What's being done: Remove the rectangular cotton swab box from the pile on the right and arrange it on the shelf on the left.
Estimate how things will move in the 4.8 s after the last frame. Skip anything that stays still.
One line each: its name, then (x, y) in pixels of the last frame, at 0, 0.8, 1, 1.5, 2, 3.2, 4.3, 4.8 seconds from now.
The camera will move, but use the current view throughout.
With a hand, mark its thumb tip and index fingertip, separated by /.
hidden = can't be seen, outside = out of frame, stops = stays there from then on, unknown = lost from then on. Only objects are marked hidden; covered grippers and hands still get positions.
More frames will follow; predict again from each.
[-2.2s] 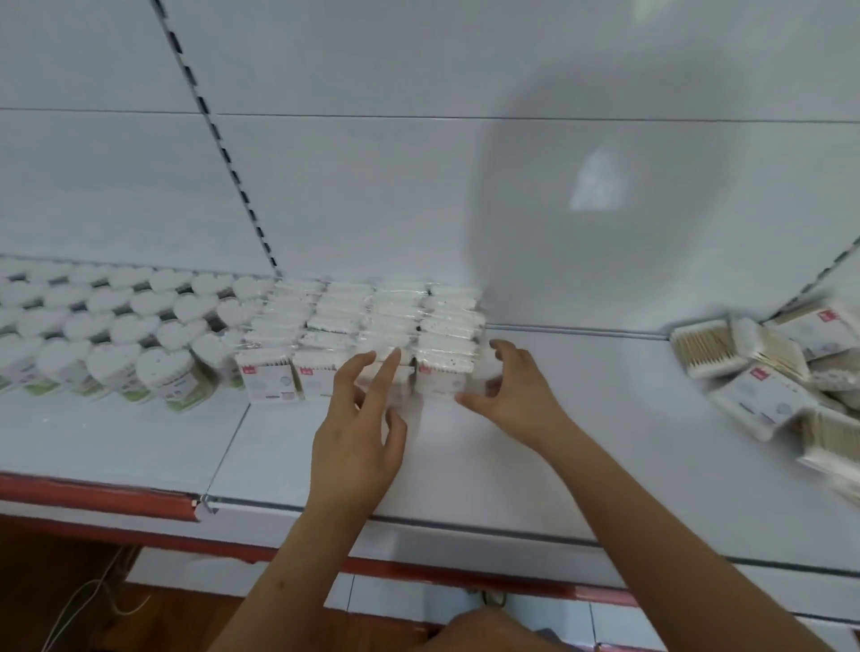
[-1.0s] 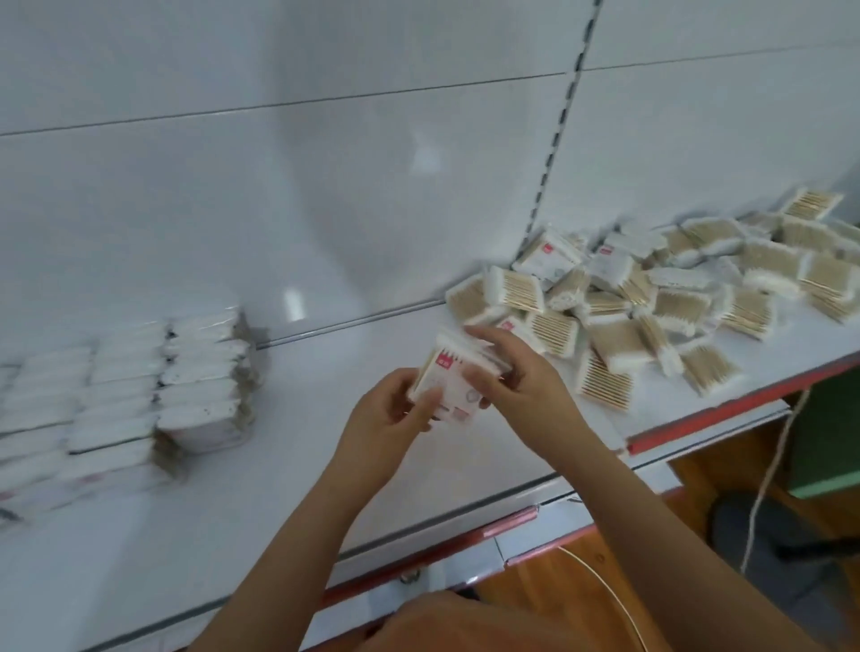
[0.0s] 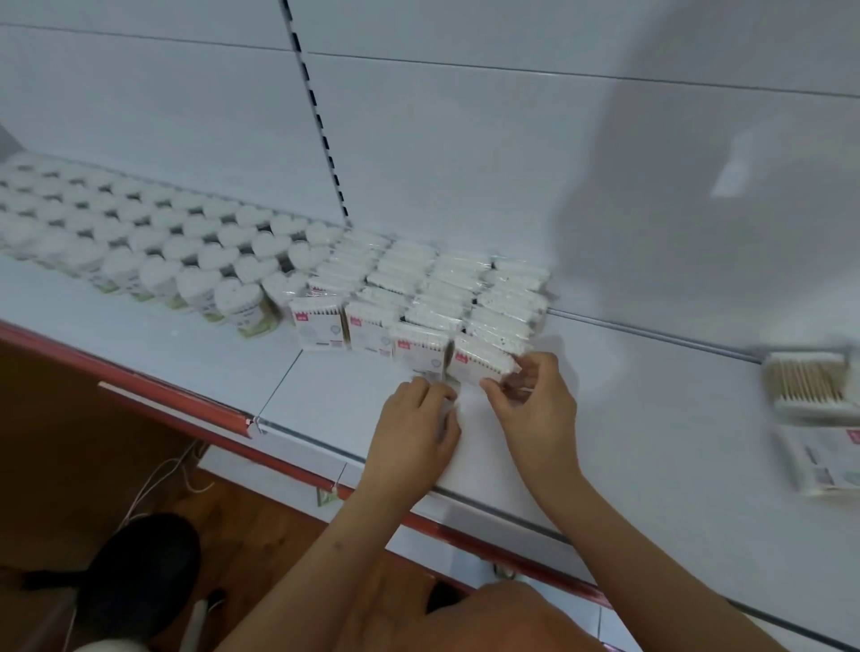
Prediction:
rectangular cotton swab pack: (826, 457) (826, 457) (847, 461) (815, 445) (820, 473) (667, 321) (587, 284) (587, 284)
rectangular cotton swab pack: hidden outside outside outside outside (674, 349) (579, 305) (579, 305)
rectangular cotton swab pack: outside outside outside outside outside outside outside (725, 418)
left hand: (448, 412)/(448, 400) (733, 486)/(738, 455) (827, 484)/(827, 442) (853, 492)/(814, 422) (845, 523)/outside (628, 436)/(619, 393) (610, 434)/(605, 398) (735, 426)/(730, 407)
right hand: (484, 381)/(511, 364) outside outside outside outside (651, 345)/(677, 328) (810, 418)/outside (768, 429)/(761, 422)

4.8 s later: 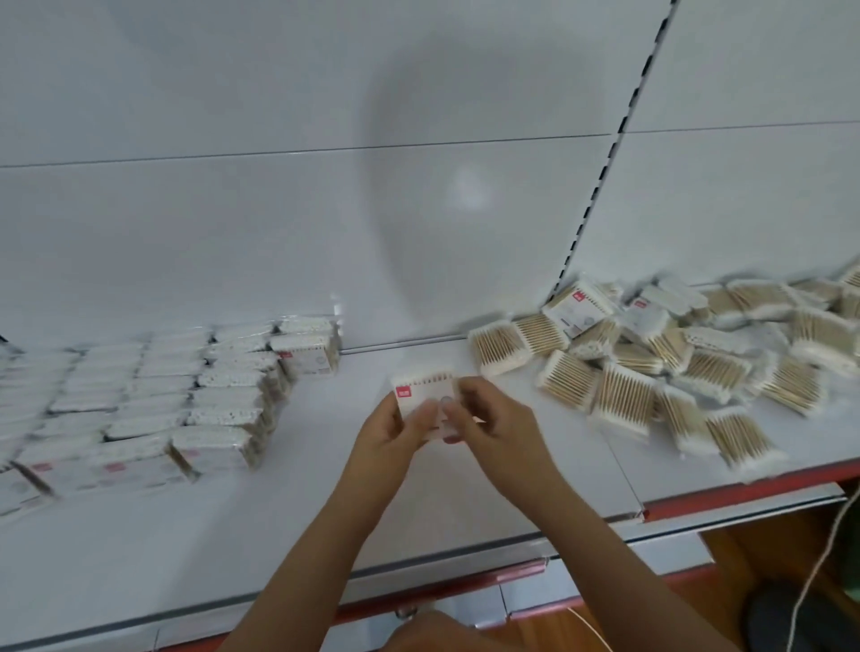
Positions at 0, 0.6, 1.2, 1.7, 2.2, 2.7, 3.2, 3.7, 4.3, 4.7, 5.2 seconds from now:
rectangular cotton swab pack: (425, 401) (382, 418) (362, 408) (358, 404) (339, 351) (312, 359) (307, 357) (298, 356) stops
rectangular cotton swab pack: (499, 345) (484, 347) (398, 366) (373, 410) (339, 380) (312, 384) (307, 384) (296, 385) stops
rectangular cotton swab pack: (625, 397) (625, 397) (625, 397) (625, 397) (625, 397) (625, 397) (625, 397) (625, 397) (608, 396) (586, 400) (532, 392)
left hand: (432, 404)/(434, 387) (382, 419)/(386, 409) (359, 409)/(359, 397) (376, 426)/(364, 403) (333, 466)/(332, 424) (324, 468)/(333, 439) (322, 470)/(335, 441) (325, 478)/(338, 448) (457, 437)/(463, 411) (540, 423)/(556, 358) (542, 405)/(536, 396)
right hand: (446, 398)/(443, 393) (491, 356)/(484, 335) (421, 382)/(408, 390) (406, 404)/(414, 390) (346, 383)/(359, 355) (306, 397)/(327, 395) (312, 387)/(329, 380) (297, 397)/(319, 388) (581, 414)/(612, 358) (579, 417)/(586, 365) (661, 446)/(680, 404)

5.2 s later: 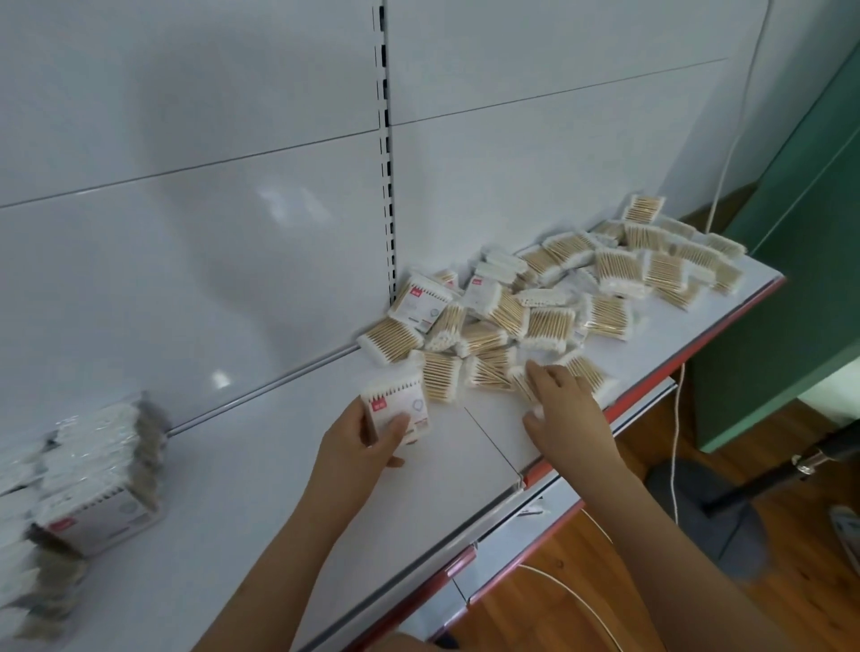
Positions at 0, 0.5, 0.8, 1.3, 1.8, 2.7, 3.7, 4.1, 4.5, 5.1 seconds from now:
rectangular cotton swab pack: (396, 403) (374, 407) (297, 437) (140, 496) (93, 514) stops
rectangular cotton swab pack: (535, 390) (416, 399) (331, 427) (148, 536) (98, 555) (91, 548) stops
rectangular cotton swab pack: (437, 375) (437, 375) (437, 375) (437, 375) (437, 375) (437, 375) (422, 402) (350, 404) (111, 562) (99, 585)
left hand: (403, 416)/(397, 408) (380, 387)/(396, 400) (335, 436)/(329, 418) (158, 622)/(166, 600) (36, 651)/outside (215, 609)/(217, 577) (422, 418)/(412, 391) (328, 490)/(307, 453) (183, 625)/(189, 602) (167, 595)/(160, 596)
right hand: (524, 411)/(529, 365) (408, 393)/(410, 369) (329, 422)/(346, 354) (156, 542)/(156, 483) (95, 559)/(119, 523) (215, 496)/(243, 414) (440, 376)/(434, 377) (356, 405)/(358, 388) (126, 572)/(113, 538) (122, 515)/(132, 465)

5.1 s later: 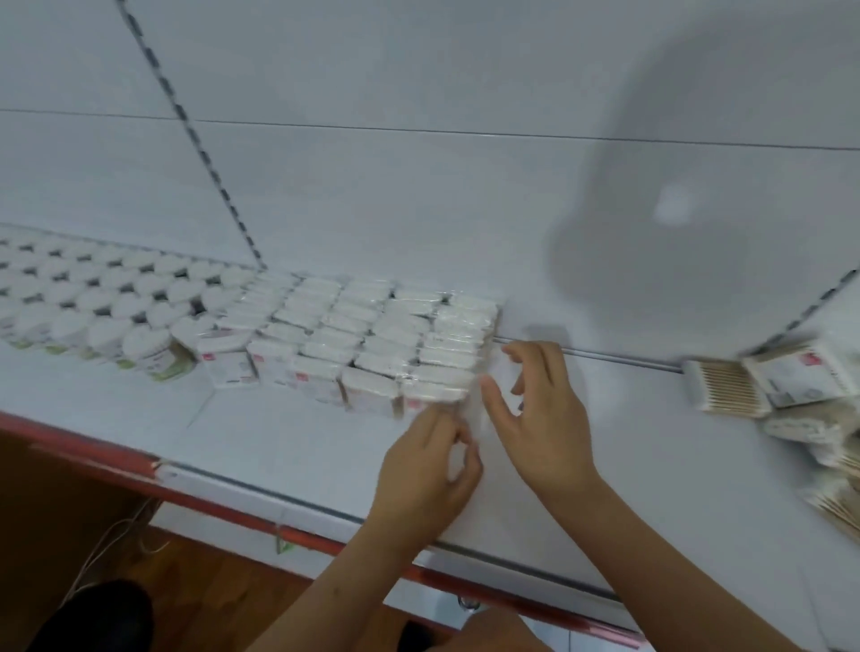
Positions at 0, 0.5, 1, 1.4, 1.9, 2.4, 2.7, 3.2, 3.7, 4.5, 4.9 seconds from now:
rectangular cotton swab pack: (836, 497) (846, 509) (817, 493) (774, 479) (707, 426) (688, 425) (671, 405) (597, 356) (535, 315) (523, 312) (523, 312)
rectangular cotton swab pack: (798, 374) (798, 374) (798, 374) (798, 374) (808, 380) (725, 432) (694, 416) (628, 404) (528, 340) (516, 340) (516, 340)
rectangular cotton swab pack: (812, 422) (812, 422) (812, 422) (812, 422) (811, 423) (733, 392) (733, 392) (733, 392) (733, 392) (715, 398) (739, 442)
left hand: (469, 445)/(465, 442) (688, 483)/(695, 456) (812, 508)/(775, 442) (781, 485)/(765, 421) (724, 447)/(722, 426) (705, 414)/(717, 421) (711, 423)/(703, 403) (604, 395)/(616, 424) (534, 422)/(554, 416) (536, 428)/(555, 422) (643, 416)/(669, 458)
right hand: (483, 376)/(499, 348) (795, 515)/outside outside (803, 497)/(822, 473) (832, 417)/outside (769, 469)/(792, 442) (758, 467)/(746, 434) (631, 413)/(632, 394) (530, 354)/(553, 356) (678, 410)/(726, 365) (701, 471)/(749, 388)

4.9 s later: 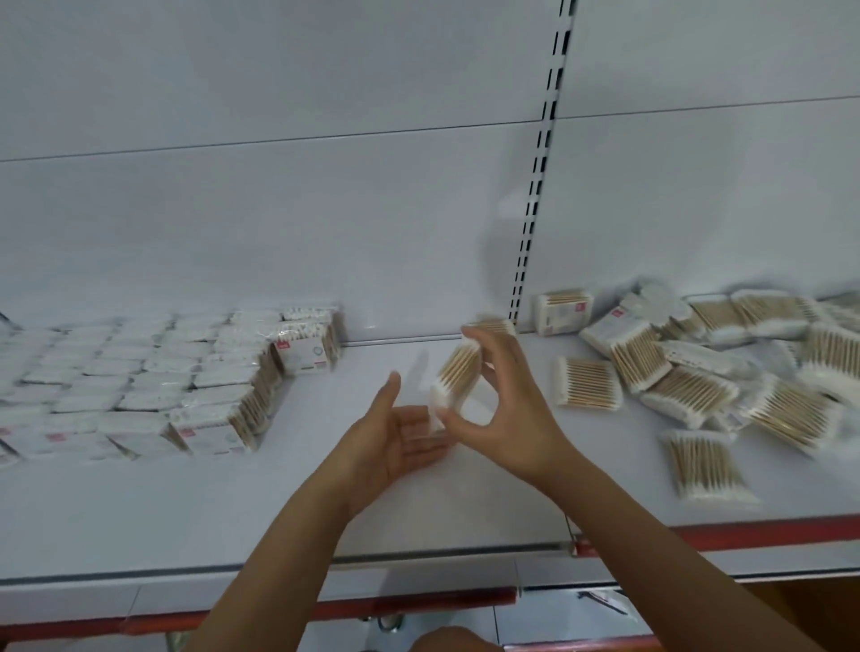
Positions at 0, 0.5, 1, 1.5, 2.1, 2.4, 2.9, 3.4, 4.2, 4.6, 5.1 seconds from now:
rectangular cotton swab pack: (456, 379) (440, 414) (393, 396) (394, 388) (319, 392) (350, 320) (302, 343) stops
rectangular cotton swab pack: (494, 329) (494, 329) (490, 342) (446, 353) (355, 396) (360, 348) (296, 372) stops
rectangular cotton swab pack: (587, 383) (587, 383) (587, 383) (587, 383) (587, 383) (587, 383) (587, 383) (587, 383) (551, 412) (545, 414) (519, 407)
rectangular cotton swab pack: (705, 467) (705, 467) (705, 467) (705, 467) (705, 467) (705, 467) (705, 467) (705, 467) (705, 467) (674, 448) (563, 419)
left hand: (405, 381)/(443, 413) (438, 396)/(433, 383) (390, 395)/(394, 388) (398, 402)/(398, 389) (348, 402)/(351, 386) (326, 443)/(327, 411) (313, 454)/(331, 439) (365, 443)/(383, 421) (545, 417)/(544, 422) (552, 414)/(552, 406) (515, 404)/(526, 391)
right hand: (437, 414)/(460, 332) (461, 412)/(459, 391) (499, 364)/(498, 325) (454, 334)/(446, 315) (348, 383)/(362, 330) (357, 348)/(365, 320) (296, 382)/(316, 356) (382, 354)/(404, 310) (603, 432)/(622, 403) (672, 464)/(694, 422) (547, 389)/(578, 396)

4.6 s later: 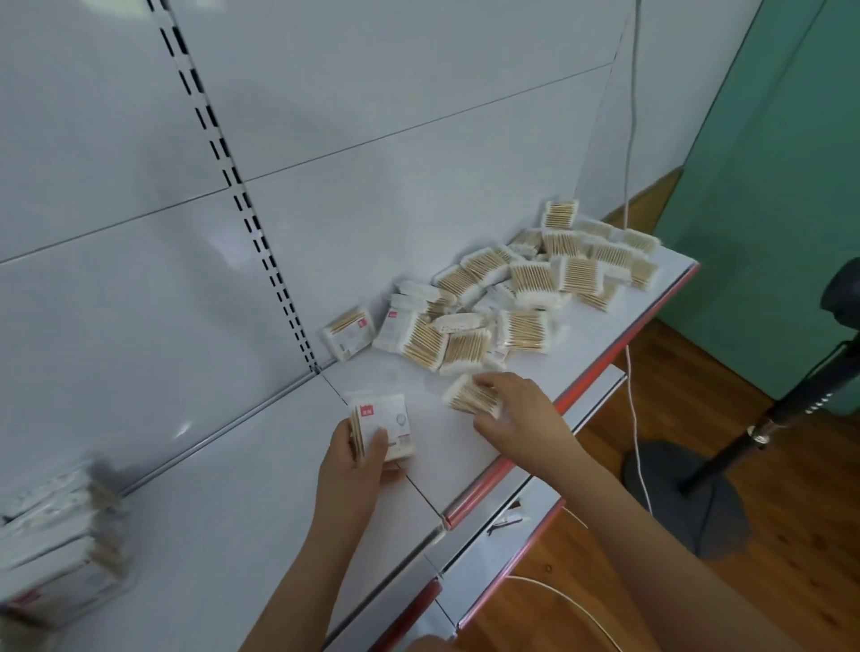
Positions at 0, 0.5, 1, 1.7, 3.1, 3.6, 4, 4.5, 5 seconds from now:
rectangular cotton swab pack: (379, 428) (351, 439) (215, 530) (68, 583) hidden hidden hidden (70, 594) (70, 594)
rectangular cotton swab pack: (476, 397) (391, 429) (251, 504) (93, 617) hidden hidden hidden (82, 624) (82, 624)
rectangular cotton swab pack: (464, 351) (464, 351) (464, 351) hidden (462, 353) (449, 374) (403, 391) (403, 397) (283, 482)
rectangular cotton swab pack: (458, 323) (458, 323) (458, 323) (458, 323) (458, 323) (458, 323) (462, 318) (430, 391) (304, 518)
left hand: (380, 430)/(378, 422) (343, 444)/(347, 427) (244, 520)/(226, 500) outside (424, 456)/(424, 428) (455, 391)/(446, 364) (413, 400)/(405, 387) (434, 392)/(416, 380) (221, 594)/(182, 576)
right hand: (476, 413)/(475, 373) (359, 420)/(388, 407) (222, 506)/(234, 432) (79, 651)/(84, 598) (485, 387)/(478, 343) (472, 364)/(457, 359) (469, 324)/(468, 312) (438, 364)/(439, 379) (290, 519)/(287, 481)

